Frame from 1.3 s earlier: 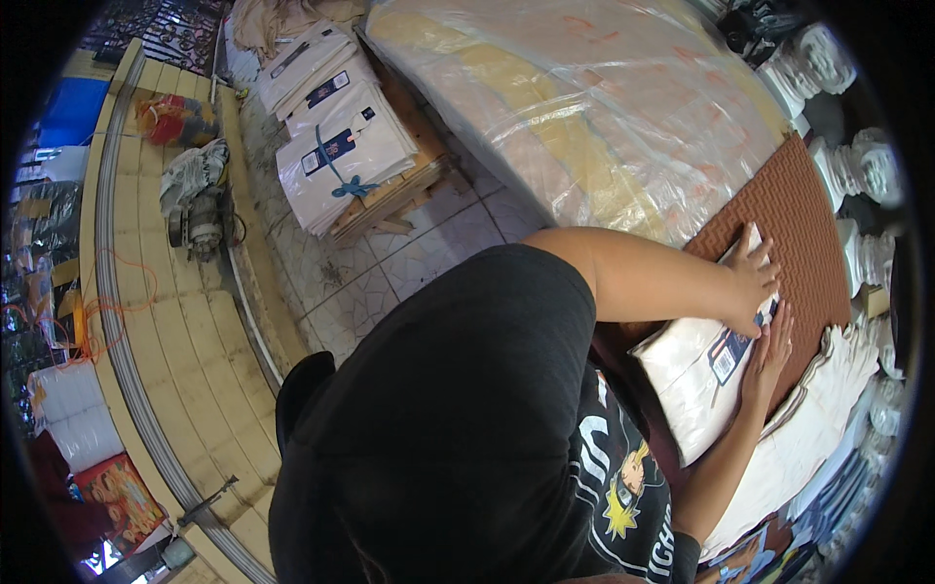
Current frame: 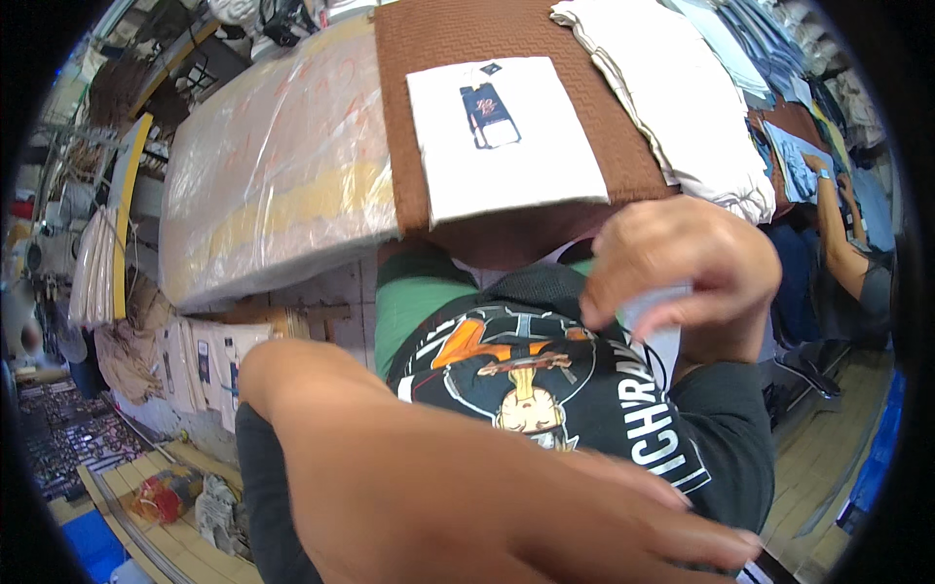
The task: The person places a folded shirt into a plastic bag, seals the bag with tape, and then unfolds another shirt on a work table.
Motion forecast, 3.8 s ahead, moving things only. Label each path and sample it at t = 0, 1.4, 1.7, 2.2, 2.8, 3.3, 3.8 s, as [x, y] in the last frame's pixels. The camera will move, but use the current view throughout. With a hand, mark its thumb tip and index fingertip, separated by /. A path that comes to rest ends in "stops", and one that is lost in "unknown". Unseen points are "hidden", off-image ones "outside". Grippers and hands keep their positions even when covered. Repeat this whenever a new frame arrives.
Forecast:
folded cream shirt in clear plastic bag: [501, 139] [502, 148] [496, 163] [503, 148] [501, 137] [423, 181] [350, 209]
left hand: outside/[585, 580] [476, 70]/[472, 67] [477, 73]/[474, 67] [477, 72]/[476, 66] [454, 186]/[451, 211] [400, 228]/[411, 231] [330, 254]/[338, 231]
right hand: [645, 343]/[611, 313] [521, 226]/[499, 183] unknown

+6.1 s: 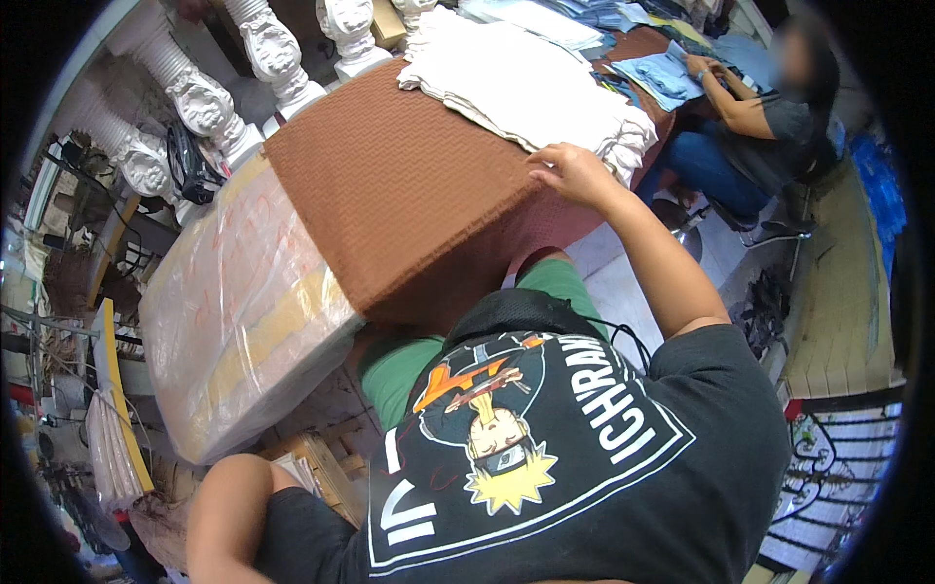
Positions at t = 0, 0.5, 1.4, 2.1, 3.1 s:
cream long-sleeved shirt with navy hang tag: [526, 85] [528, 79] [492, 134] [486, 124] [482, 138]
left hand: outside [383, 251]/[383, 243] [387, 262]/[391, 250] [388, 261]/[392, 251] [423, 106]/[428, 88]
right hand: [531, 175]/[533, 162] [550, 122]/[551, 126] [519, 91]/[515, 89] [502, 109]/[491, 97] [494, 172]/[489, 166]

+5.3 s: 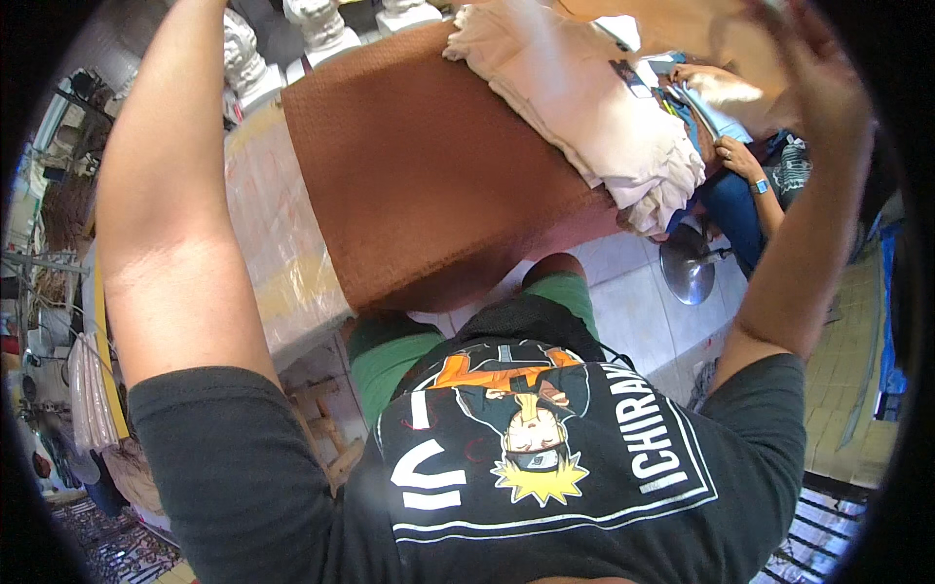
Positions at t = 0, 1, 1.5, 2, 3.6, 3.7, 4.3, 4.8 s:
cream long-sleeved shirt with navy hang tag: [657, 36] [417, 189] [417, 189] [417, 189] [406, 197] [405, 200] [410, 210] [437, 210]
left hand: outside [171, 149]/[171, 132] unknown
right hand: [715, 26]/[712, 17] [371, 296]/[349, 261] [656, 396]/[680, 318] [666, 103]/[656, 61] [501, 69]/[508, 58] [498, 60]/[508, 47] [506, 47]/[522, 44] [506, 12]/[523, 9]

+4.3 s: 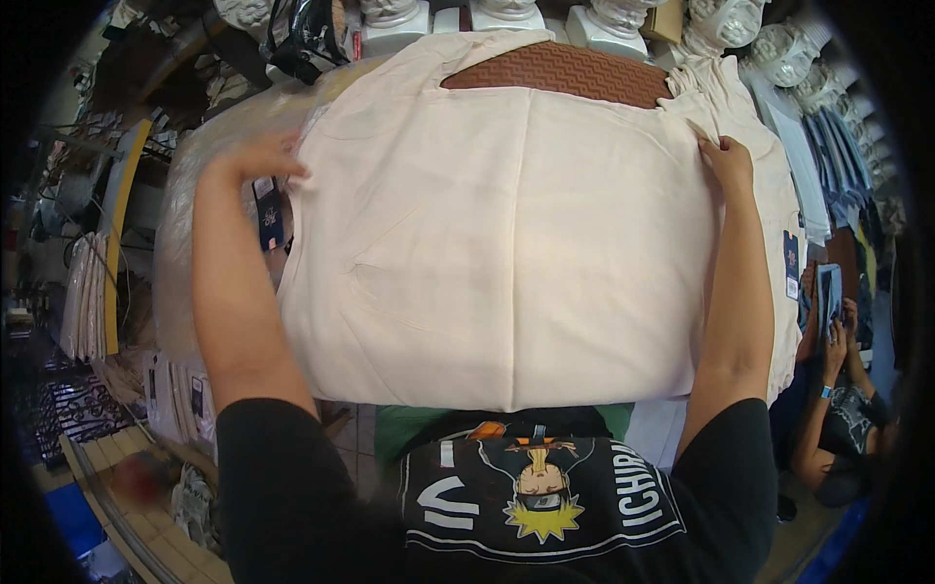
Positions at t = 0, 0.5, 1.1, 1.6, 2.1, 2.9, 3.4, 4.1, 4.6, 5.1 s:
cream long-sleeved shirt with navy hang tag: [511, 245] [537, 255] [505, 242] [508, 235] [514, 245] [513, 244] [543, 246] [510, 240] [513, 246] [544, 243]
left hand: [311, 169]/[309, 134] [362, 46]/[349, 46] [292, 198]/[260, 193] [249, 203]/[245, 202] [247, 249]/[239, 253] [313, 198]/[294, 178] [363, 210]/[340, 176] [393, 144]/[367, 117] [387, 154]/[349, 120] [479, 242]/[460, 193]
right hand: [707, 145]/[720, 148] [729, 108]/[742, 112] [690, 172]/[698, 151] [685, 238]/[693, 218] [729, 305]/[746, 291] [722, 352]/[737, 357] [697, 377]/[702, 376] [662, 168]/[671, 139] [670, 161]/[680, 139] [731, 207]/[733, 205]

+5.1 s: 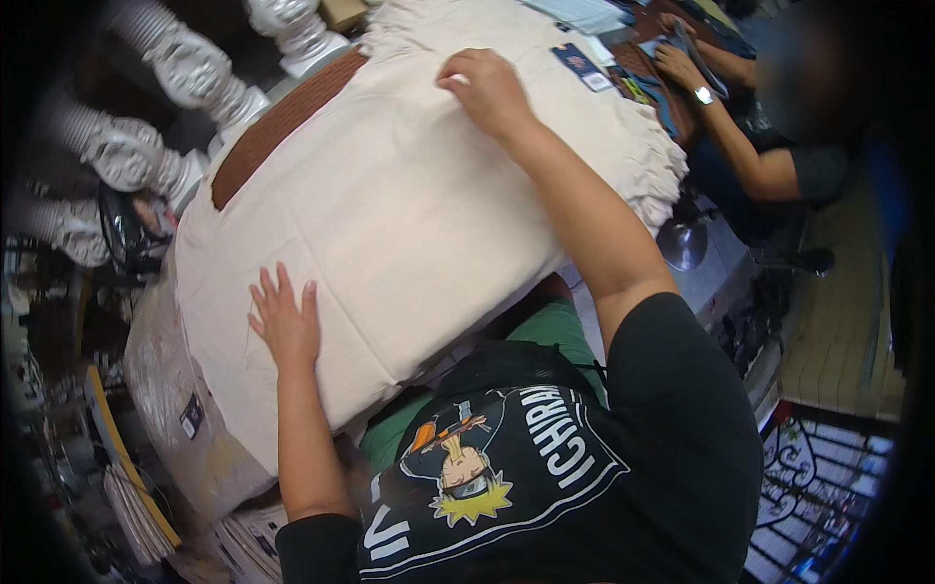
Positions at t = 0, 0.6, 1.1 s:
left hand: [312, 285]/[279, 264] [380, 314]/[349, 279] [381, 326]/[354, 287]
right hand: [452, 86]/[454, 84] [612, 79]/[617, 75] [567, 18]/[566, 23]

